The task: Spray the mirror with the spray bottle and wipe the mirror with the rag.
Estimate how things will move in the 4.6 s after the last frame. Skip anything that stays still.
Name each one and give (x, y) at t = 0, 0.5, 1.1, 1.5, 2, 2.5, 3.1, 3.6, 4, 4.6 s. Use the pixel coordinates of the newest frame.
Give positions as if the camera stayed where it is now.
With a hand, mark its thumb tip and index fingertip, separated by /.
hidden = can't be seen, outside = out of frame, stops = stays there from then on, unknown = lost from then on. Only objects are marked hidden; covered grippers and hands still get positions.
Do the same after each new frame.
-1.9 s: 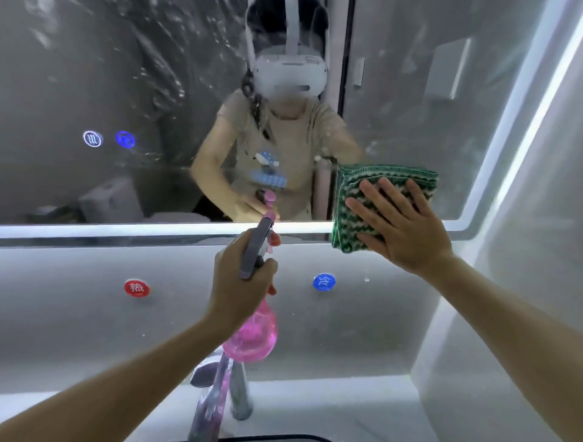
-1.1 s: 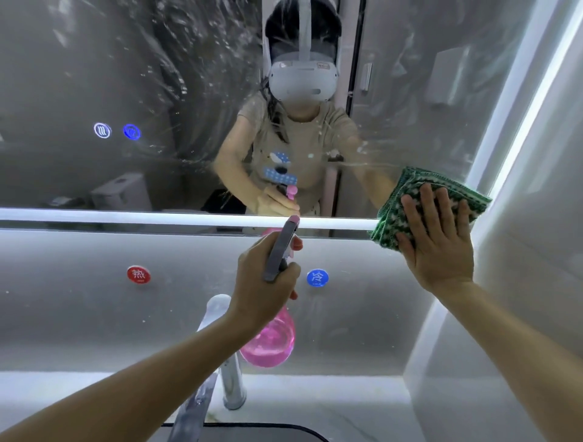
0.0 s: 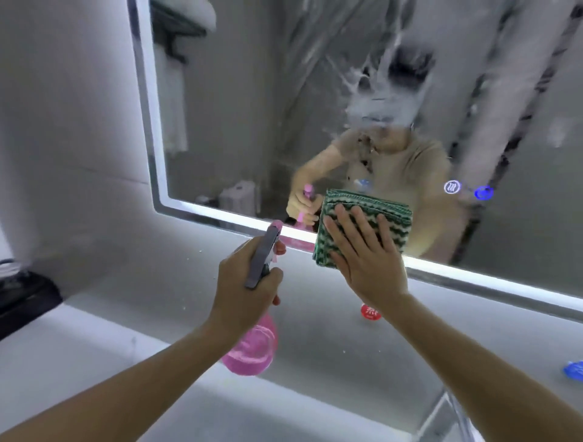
pink spray bottle: (253, 314) (212, 220) (188, 8) outside outside (147, 116) (159, 264) (140, 259) (137, 80) outside
green patterned rag: (363, 231) (329, 156) outside outside outside (300, 3) (304, 187) (304, 190) outside outside
left hand: (275, 265)/(285, 251) (234, 169)/(231, 172) outside outside outside (159, 36)/(172, 17) (185, 195)/(193, 190) (169, 196)/(174, 194) outside/(162, 2) outside
right hand: (334, 246)/(332, 213) (308, 177)/(291, 142) outside outside outside (271, 31)/outside (288, 210)/(274, 176) (284, 210)/(272, 176) outside outside

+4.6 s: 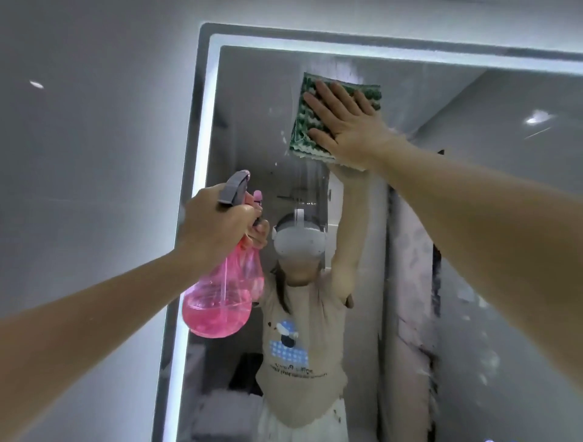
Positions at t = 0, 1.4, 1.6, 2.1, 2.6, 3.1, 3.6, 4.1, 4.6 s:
pink spray bottle: (223, 275) outside outside (234, 323) (217, 262) (163, 359) outside outside (163, 309)
green patterned rag: (335, 118) outside (292, 381) (317, 203) (308, 106) (246, 242) (212, 424) (218, 435) (274, 184)
left hand: (249, 211)/(259, 209) outside (216, 424)/(222, 418) (252, 256)/(265, 253) (225, 207)/(240, 197) (183, 285)/(195, 270) outside outside/(149, 435) (186, 242)/(195, 236)
right hand: (310, 129)/(307, 92) outside (274, 406)/(259, 365) (297, 223)/(282, 185) (282, 113)/(276, 76) (223, 266)/(210, 227) outside/(179, 414) outside/(185, 424) (252, 201)/(242, 162)

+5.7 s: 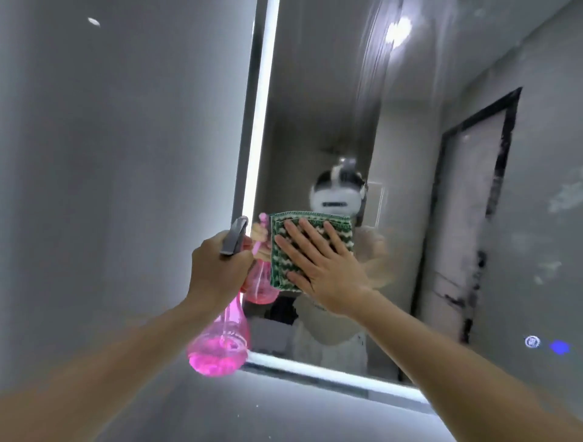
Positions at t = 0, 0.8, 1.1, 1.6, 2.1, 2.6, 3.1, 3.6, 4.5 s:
pink spray bottle: (222, 317) (173, 333) (164, 215) (180, 96) (192, 159) (183, 338) (250, 386) (473, 396) outside
green patterned rag: (312, 252) (275, 285) (274, 149) outside (292, 40) (290, 218) (345, 274) (556, 278) outside
left hand: (242, 257)/(250, 251) (194, 272)/(203, 269) (185, 159)/(195, 157) (200, 29)/(206, 36) (209, 98)/(218, 80) (204, 281)/(219, 263) (270, 319)/(277, 310) (470, 329)/(475, 328) (517, 398)/(522, 392)
right hand: (289, 268)/(282, 234) (263, 305)/(249, 274) (253, 166)/(243, 130) outside (265, 54)/(263, 11) (265, 237)/(261, 199) (335, 293)/(322, 258) (533, 294)/(519, 257) outside

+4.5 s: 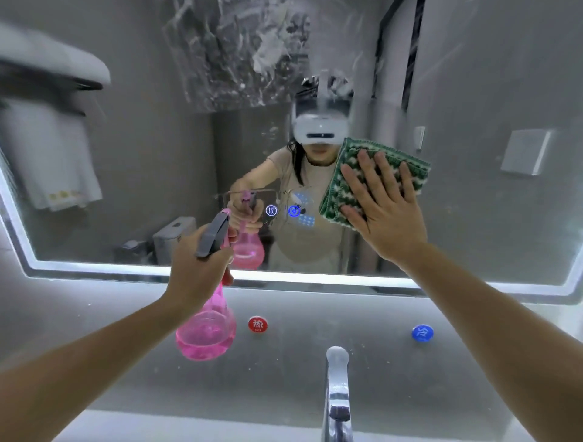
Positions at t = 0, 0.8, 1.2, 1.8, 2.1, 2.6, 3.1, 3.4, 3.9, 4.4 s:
pink spray bottle: (209, 303) (212, 302) (183, 247) (197, 291) (193, 310) (160, 315) (122, 304) (98, 291) (113, 243) (134, 260)
green patterned rag: (374, 187) (349, 216) (346, 137) (345, 207) (336, 242) (310, 256) (242, 243) (202, 220) (208, 125) (236, 139)
left hand: (226, 253)/(230, 248) (221, 253)/(226, 251) (195, 200)/(197, 197) (212, 244)/(215, 244) (208, 266)/(212, 263) (174, 266)/(175, 270) (136, 254)/(135, 253) (110, 243)/(106, 243) (118, 196)/(122, 190) (147, 211)/(141, 213)
right hand: (345, 201)/(349, 163) (322, 231)/(315, 198) (318, 159)/(309, 115) (317, 219)/(319, 186) (311, 253)/(311, 223) (287, 269)/(281, 241) (222, 257)/(215, 228) (184, 237)/(171, 207) (196, 150)/(172, 115) (220, 161)/(202, 127)

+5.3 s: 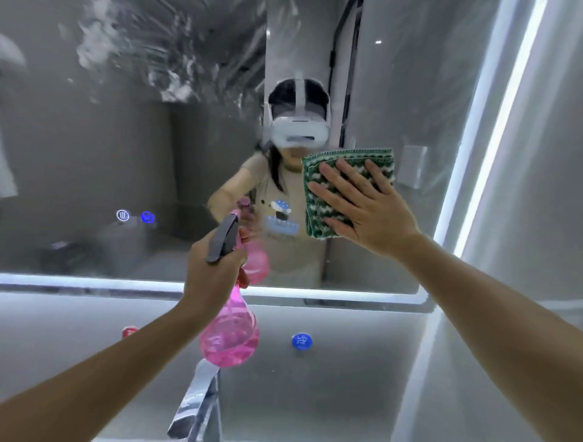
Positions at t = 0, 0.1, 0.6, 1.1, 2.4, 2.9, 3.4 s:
pink spray bottle: (230, 308) (237, 308) (167, 347) (217, 336) (323, 355) (258, 348) (110, 373)
green patterned rag: (348, 192) (366, 200) (274, 278) (296, 269) (413, 265) (336, 203) (228, 218)
left hand: (238, 260)/(243, 258) (247, 259)/(250, 256) (191, 294)/(199, 279) (238, 288)/(248, 275) (328, 303)/(347, 284) (263, 293)/(270, 295) (129, 305)/(142, 285)
right hand: (325, 213)/(314, 177) (340, 218)/(334, 182) (250, 292)/(243, 264) (285, 286)/(270, 261) (390, 257)/(420, 231) (305, 195)/(333, 166) (193, 221)/(203, 186)

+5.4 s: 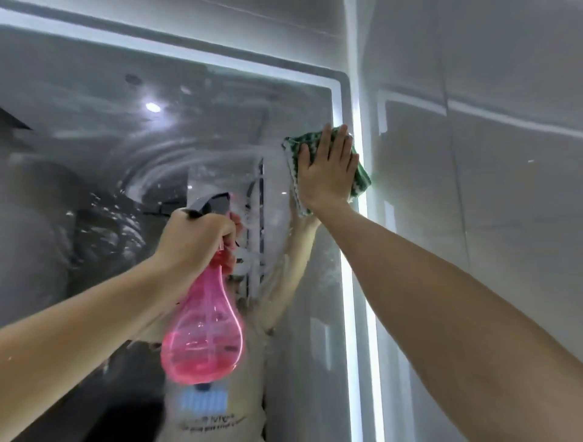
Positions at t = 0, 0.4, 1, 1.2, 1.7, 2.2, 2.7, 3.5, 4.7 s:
pink spray bottle: (206, 310) (187, 371) outside outside outside outside (221, 376) (222, 263) outside
green patterned rag: (325, 170) (324, 96) (322, 240) (326, 323) outside outside (318, 221) (317, 153) outside
right hand: (307, 146)/(332, 123) (305, 68)/(323, 48) (298, 228)/(316, 198) (303, 315)/(322, 280) outside/(327, 405) outside/(321, 407) (296, 203)/(318, 174) (296, 131)/(315, 105) outside/(274, 403)

